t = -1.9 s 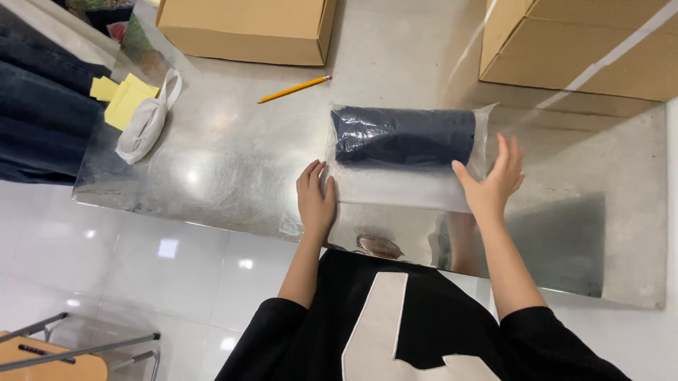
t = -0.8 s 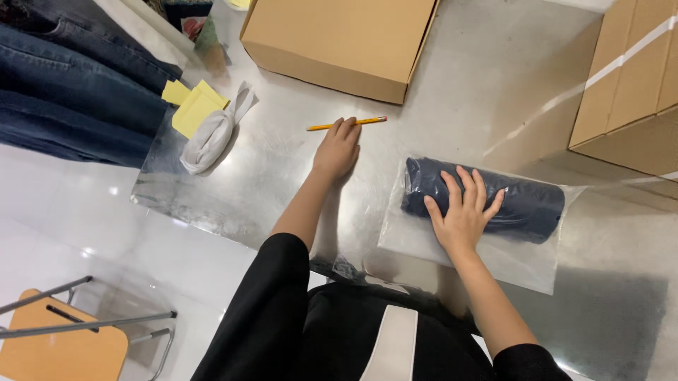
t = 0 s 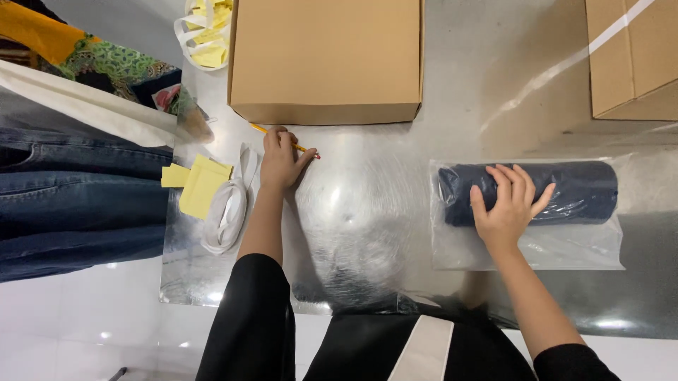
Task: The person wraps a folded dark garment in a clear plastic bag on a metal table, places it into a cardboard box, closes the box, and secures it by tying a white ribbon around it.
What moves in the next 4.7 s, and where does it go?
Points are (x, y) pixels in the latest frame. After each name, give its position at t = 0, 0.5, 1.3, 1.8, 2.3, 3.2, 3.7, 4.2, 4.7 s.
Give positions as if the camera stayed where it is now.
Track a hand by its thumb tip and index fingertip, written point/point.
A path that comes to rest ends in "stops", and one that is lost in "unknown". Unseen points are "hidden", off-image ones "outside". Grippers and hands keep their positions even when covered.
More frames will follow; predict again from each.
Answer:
dark garment in clear plastic bag: (528, 199) (534, 200) (630, 184) stops
yellow pencil: (286, 142) (238, 136) (233, 133) stops
flat cardboard box with hinged lid: (326, 51) (326, 51) (318, 35) (353, 55) (406, 116) (409, 106) (404, 92) (401, 107) (395, 98)
left hand: (316, 152)/(292, 143) (276, 136)/(265, 132) (322, 95)/(324, 124) (376, 105)/(356, 135) (407, 190)/(401, 201) outside (411, 10)/outside (462, 83)/(430, 35) (572, 222)/(543, 198)
right hand: (473, 183)/(489, 170) (427, 192)/(427, 178) (507, 174)/(503, 170) (523, 178)/(520, 173) (515, 142)/(506, 135) (508, 162)/(509, 148) (514, 166)/(513, 155) (508, 170)/(508, 159) outside

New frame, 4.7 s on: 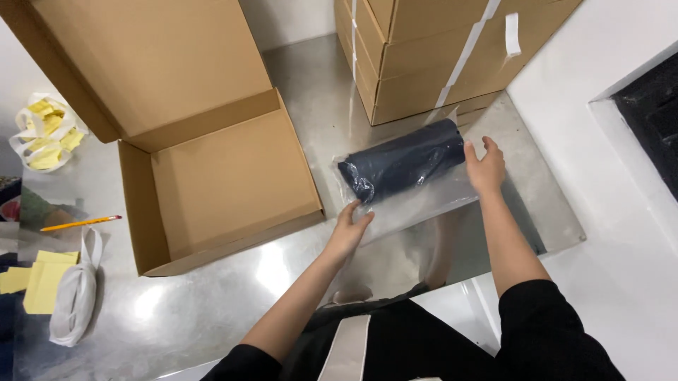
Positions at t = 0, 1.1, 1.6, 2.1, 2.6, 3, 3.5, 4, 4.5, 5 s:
dark garment in clear plastic bag: (406, 167) (406, 180) (271, 170) (221, 177) (212, 180) (212, 180) (212, 180) hidden hidden hidden
flat cardboard box with hinged lid: (212, 159) (212, 159) (212, 159) (212, 159) (191, 157) (192, 162) (203, 185) (217, 200) (219, 197) (227, 202)
left hand: (373, 213)/(359, 202) (358, 180)/(343, 180) (200, 186)/(199, 179) (180, 190)/(176, 190) (128, 236)/(133, 224) (111, 262)/(115, 250) (111, 270)/(120, 257) (120, 275)/(122, 265) (148, 275)/(138, 268) (159, 279)/(160, 274)
right hand: (467, 141)/(484, 139) (456, 154)/(460, 161) (324, 144)/(349, 129) (251, 152)/(275, 134) (237, 70)/(258, 55) (253, 95)/(266, 89) (314, 163)/(301, 161) (352, 219)/(343, 230) (326, 206)/(339, 191) (311, 201)/(330, 199)

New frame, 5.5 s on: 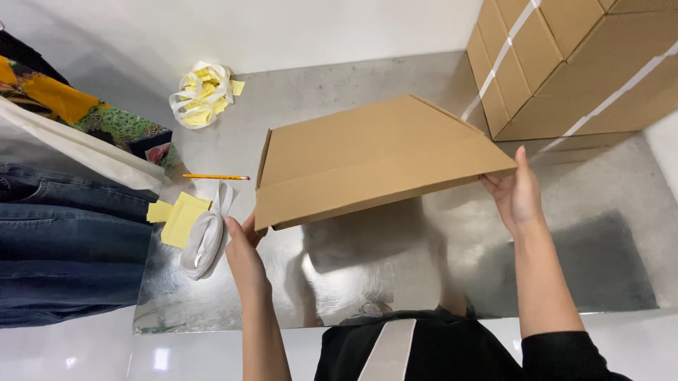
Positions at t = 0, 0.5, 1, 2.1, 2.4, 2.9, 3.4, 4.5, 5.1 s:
flat cardboard box with hinged lid: (366, 159) (367, 143) (365, 117) (361, 112) (368, 138) (366, 181) (375, 175) (349, 188) (349, 188)
long white ribbon: (206, 241) (206, 241) (206, 241) (206, 241) (206, 241) (206, 241) (206, 241) (325, 325) outside
left hand: (227, 217)/(261, 207) (208, 189)/(238, 170) (206, 175)/(234, 154) (235, 150)/(255, 153) (226, 159)/(224, 145) (267, 225)/(278, 221) (252, 237)/(248, 234) (310, 319)/(312, 306) outside
right hand: (525, 145)/(487, 143) (516, 129)/(508, 150) (517, 108)/(495, 92) (478, 93)/(471, 101) (487, 96)/(494, 68) (448, 172)/(453, 159) (322, 225)/(324, 202) (369, 303)/(364, 310) outside

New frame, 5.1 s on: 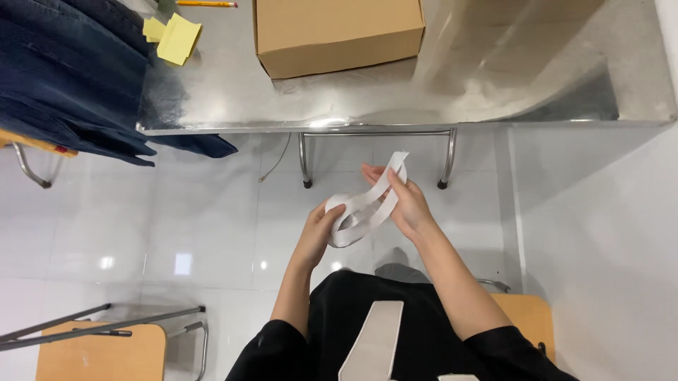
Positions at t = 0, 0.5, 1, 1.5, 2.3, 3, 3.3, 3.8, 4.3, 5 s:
long white ribbon: (362, 208) (325, 240) (307, 284) outside (234, 267) (307, 267) (224, 310) (310, 304) (313, 306) (316, 288)
left hand: (344, 207)/(349, 206) (344, 248)/(346, 243) (274, 260)/(272, 277) (260, 240)/(278, 233) (224, 196)/(272, 176) (237, 259)/(242, 256) (289, 259)/(297, 255) (337, 253)/(342, 245) (311, 244)/(320, 238) (288, 232)/(292, 222)
right hand: (389, 167)/(372, 165) (366, 175)/(347, 184) (476, 217)/(439, 186) (326, 266)/(296, 251) (297, 235)/(286, 224) (464, 198)/(467, 186) (351, 224)/(361, 201) (369, 244)/(369, 241) (391, 255)/(398, 240) (407, 261)/(419, 244)

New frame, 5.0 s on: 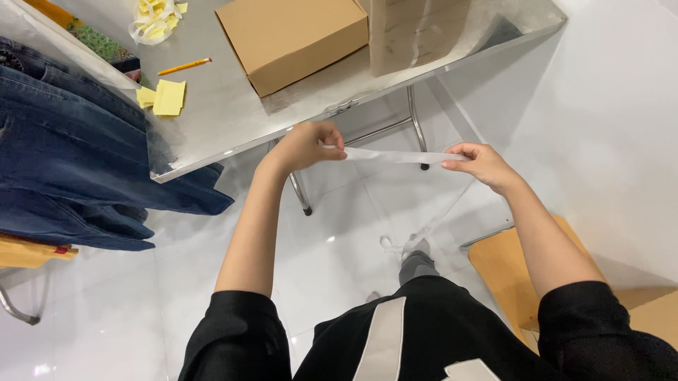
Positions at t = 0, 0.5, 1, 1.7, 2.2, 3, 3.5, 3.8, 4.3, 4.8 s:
flat cardboard box with hinged lid: (295, 37) (295, 37) (295, 37) (295, 37) (295, 37) (295, 37) (295, 37) (295, 37) (295, 37) outside
long white ribbon: (394, 157) (398, 152) (391, 127) (353, 132) (344, 122) (331, 56) (313, 11) (308, 20) (302, 29) (300, 36)
left hand: (343, 159)/(343, 151) (342, 171)/(342, 171) (314, 145)/(310, 161) (276, 115)/(276, 116) (238, 151)/(232, 160) (226, 86)/(221, 93) (236, 44)/(234, 52) (232, 53)/(235, 60) (229, 60)/(231, 65) (235, 60)/(242, 68)
right hand: (441, 167)/(443, 154) (455, 138)/(456, 135) (467, 110)/(469, 111) (417, 148)/(420, 157) (444, 86)/(448, 88) (426, 15)/(427, 21) outside outside outside (359, 8)/(361, 19)

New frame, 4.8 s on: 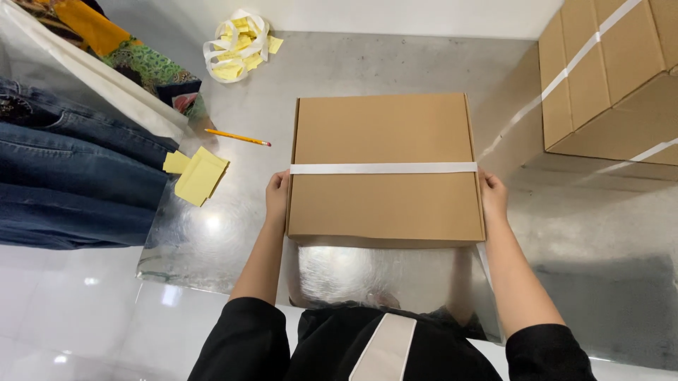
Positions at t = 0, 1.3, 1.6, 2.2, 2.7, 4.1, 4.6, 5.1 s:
flat cardboard box with hinged lid: (385, 169) (413, 165) (417, 164) (426, 157) stops
long white ribbon: (383, 168) (522, 254) (514, 250) (478, 254) (455, 252) (383, 247) (378, 244) (386, 253)
left hand: (290, 169)/(295, 176) (273, 171)/(275, 165) (279, 175)/(273, 179) (279, 188)/(284, 198) (288, 215)/(290, 229) (386, 256)/(385, 254) (385, 254)/(382, 246) (387, 257)/(387, 248)
right hand: (476, 167)/(473, 175) (539, 198)/(547, 217) (536, 198)/(544, 220) (516, 214)/(505, 223) (468, 229)/(465, 243) (385, 237)/(390, 244) (376, 251)/(387, 242) (392, 264)/(389, 251)

